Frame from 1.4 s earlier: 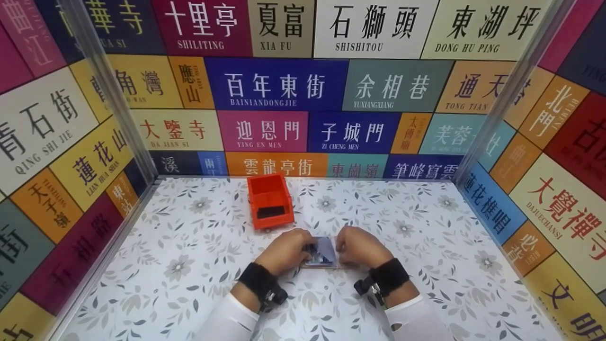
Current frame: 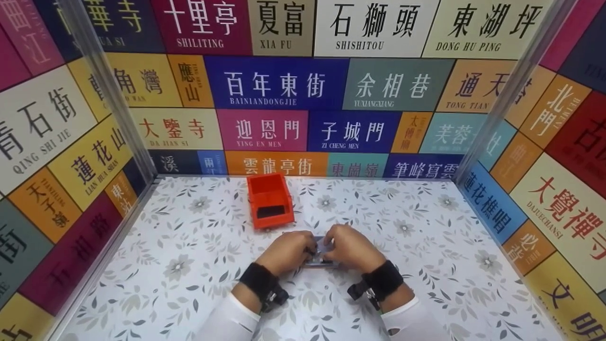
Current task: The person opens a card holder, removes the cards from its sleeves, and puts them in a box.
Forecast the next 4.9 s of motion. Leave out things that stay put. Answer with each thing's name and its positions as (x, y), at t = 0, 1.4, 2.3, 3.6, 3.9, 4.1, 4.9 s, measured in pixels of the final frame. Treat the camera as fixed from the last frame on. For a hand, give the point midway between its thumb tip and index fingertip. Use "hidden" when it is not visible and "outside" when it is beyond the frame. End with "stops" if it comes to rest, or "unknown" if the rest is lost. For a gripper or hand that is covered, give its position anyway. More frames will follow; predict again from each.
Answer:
black VIP card: (320, 252) (320, 252) (320, 252) (324, 249) (324, 248) (324, 248) (336, 243)
right hand: (330, 247) (352, 233) (350, 241) (338, 236) (336, 237) (334, 241) (347, 236)

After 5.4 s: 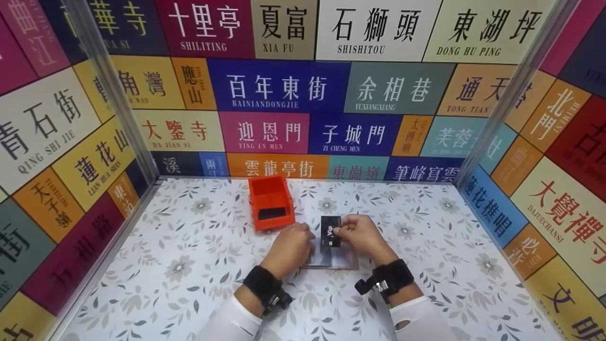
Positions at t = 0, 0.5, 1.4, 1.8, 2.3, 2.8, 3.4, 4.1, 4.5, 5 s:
black VIP card: (330, 231) (323, 229) (315, 223) (303, 218) (283, 208) (281, 212) (282, 212) (276, 212) stops
left hand: (320, 238) (323, 221) (316, 218) (306, 212) (282, 202) (279, 204) (282, 212) (295, 212) (314, 235) (317, 252)
right hand: (343, 226) (335, 226) (342, 239) (348, 252) stops

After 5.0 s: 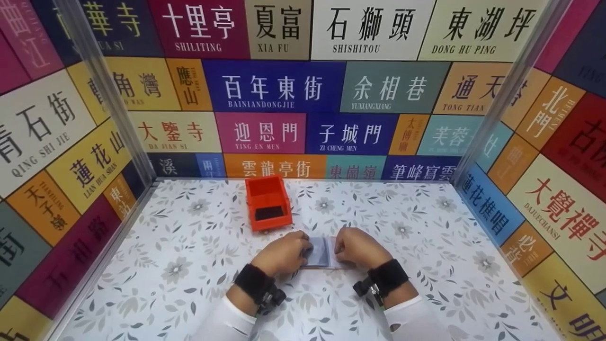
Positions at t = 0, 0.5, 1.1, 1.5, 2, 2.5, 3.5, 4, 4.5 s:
right hand: (344, 251) (344, 251) (344, 252) (344, 252) (339, 241) (326, 247) (347, 227) (347, 236) (337, 244)

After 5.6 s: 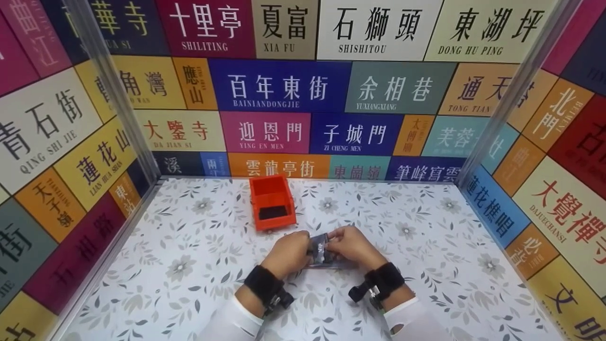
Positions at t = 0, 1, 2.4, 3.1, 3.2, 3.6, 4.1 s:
black VIP card: (320, 248) (334, 241) (323, 229) (313, 221) (313, 221) (304, 215) (287, 208)
left hand: (315, 251) (315, 253) (324, 224) (314, 215) (313, 215) (306, 210) (287, 204)
right hand: (331, 239) (343, 235) (333, 226) (340, 234) (342, 239) (346, 249) (346, 250)

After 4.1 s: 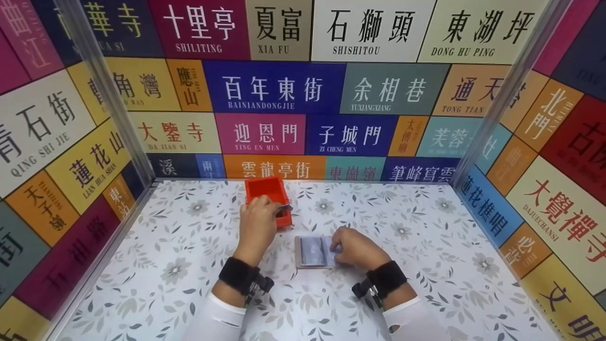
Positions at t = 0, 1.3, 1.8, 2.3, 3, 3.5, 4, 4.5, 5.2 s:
black VIP card: (282, 209) (282, 213) (275, 213) (268, 214) stops
left hand: (283, 205) (279, 213) (288, 214) (305, 222) (311, 247) stops
right hand: (341, 250) (342, 251) (341, 251) (341, 251) (341, 251) (341, 251) (342, 251) (342, 250) (324, 248)

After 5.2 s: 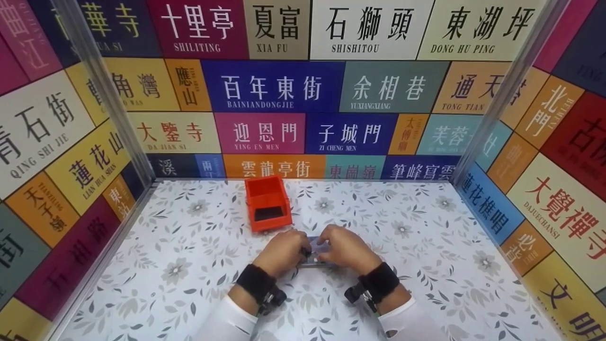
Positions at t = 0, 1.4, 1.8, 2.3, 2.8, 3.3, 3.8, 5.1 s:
black VIP card: hidden (314, 250) (314, 250) (314, 250) (314, 250) (318, 250) (317, 247) (322, 224)
left hand: (311, 250) (310, 251) (310, 251) (311, 254) (314, 253) (317, 253) (314, 252) (315, 225)
right hand: (325, 247) (348, 233) (345, 240) (343, 240) (335, 242) (332, 238) (330, 235) (334, 220)

